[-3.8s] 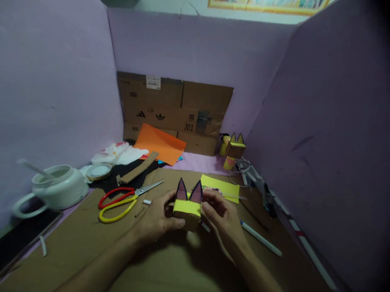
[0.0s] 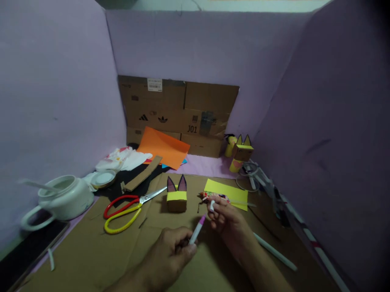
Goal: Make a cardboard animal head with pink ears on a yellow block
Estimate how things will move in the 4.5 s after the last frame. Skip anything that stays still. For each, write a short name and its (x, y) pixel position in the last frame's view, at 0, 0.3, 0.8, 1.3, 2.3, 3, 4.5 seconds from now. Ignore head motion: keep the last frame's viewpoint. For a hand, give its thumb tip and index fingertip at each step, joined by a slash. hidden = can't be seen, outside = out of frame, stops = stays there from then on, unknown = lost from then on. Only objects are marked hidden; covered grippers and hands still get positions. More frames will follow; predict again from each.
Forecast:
cardboard animal head with pink ears: (177, 198) (177, 198) (177, 198) (177, 198) (177, 198) (177, 198) (208, 203)
white marker with pink tip: (196, 233) (198, 228) (196, 229) (197, 229) (192, 233) (232, 180) (243, 202)
white cap of the pink marker: (212, 206) (209, 207) (210, 204) (208, 206) (200, 219) (226, 175) hidden
left hand: (195, 246)/(194, 254) (197, 243)/(195, 255) (196, 244)/(194, 254) (195, 243)/(194, 253) (190, 248)/(186, 262) (164, 201)/(161, 195) (181, 204)/(179, 192)
right hand: (211, 204)/(209, 199) (208, 205)/(206, 202) (211, 203)/(208, 197) (210, 205)/(205, 197) (197, 218)/(195, 217) (224, 181)/(223, 179) (217, 204)/(211, 187)

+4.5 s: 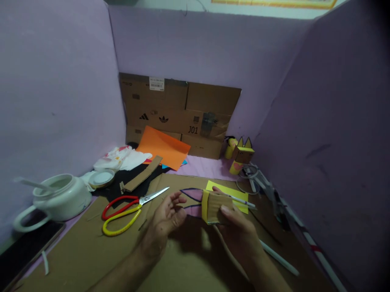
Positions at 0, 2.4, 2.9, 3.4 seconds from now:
cardboard animal head with pink ears: (211, 206) (233, 206) (258, 200) (261, 197)
scissors with red and yellow handles: (134, 207) (136, 207) (184, 211) (189, 223)
left hand: (185, 207)/(181, 194) (131, 213)/(136, 205) (188, 209)/(191, 196) (180, 228)/(193, 208)
right hand: (221, 207)/(214, 190) (238, 200)/(236, 194) (261, 195)/(257, 189) (273, 196)/(265, 184)

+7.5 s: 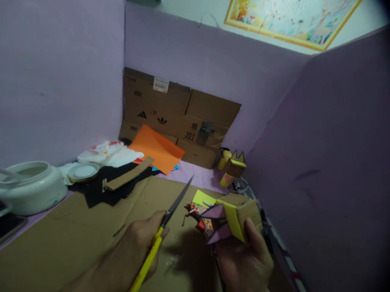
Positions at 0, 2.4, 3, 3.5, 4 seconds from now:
scissors with red and yellow handles: (161, 229) hidden (173, 254) (171, 257) (174, 254)
right hand: (247, 218)/(241, 204) (247, 219)/(240, 201) (249, 219)/(243, 199) (251, 219)/(247, 199) (249, 222)/(246, 203)

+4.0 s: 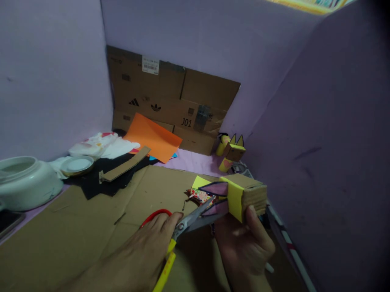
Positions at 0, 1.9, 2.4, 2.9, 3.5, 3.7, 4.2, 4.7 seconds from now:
cardboard animal head with pink ears: (240, 200) (239, 201) (239, 199) (230, 196) (217, 194) (198, 202) (175, 212) (178, 216)
scissors with red and yellow handles: (174, 238) hidden hidden (150, 208) (138, 196) (132, 198) stops
right hand: (249, 203)/(245, 184) (249, 203)/(245, 184) (250, 203)/(243, 184) (240, 195)/(237, 182) (220, 201)/(218, 191) (198, 212)/(193, 200) (191, 218)/(195, 191) (183, 225)/(181, 199)

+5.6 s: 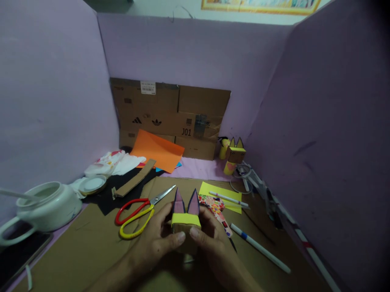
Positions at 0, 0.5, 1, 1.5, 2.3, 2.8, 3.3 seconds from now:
cardboard animal head with pink ears: (185, 222) (186, 222) (173, 210) (189, 228) (184, 228) stops
white marker with blue tip: (261, 248) (261, 248) (261, 248) (252, 241) outside outside (253, 280)
white cap of the blue marker: (235, 228) (235, 228) (235, 228) (234, 226) (200, 288) outside (162, 238)
left hand: (188, 235)/(191, 203) (188, 236)/(191, 205) (174, 213)/(176, 195) (190, 237)/(185, 211) (203, 290)/(197, 290) outside (161, 241)/(155, 255)
right hand: (192, 230)/(186, 207) (195, 227)/(191, 204) (234, 197)/(233, 187) (247, 239)/(245, 238) unknown

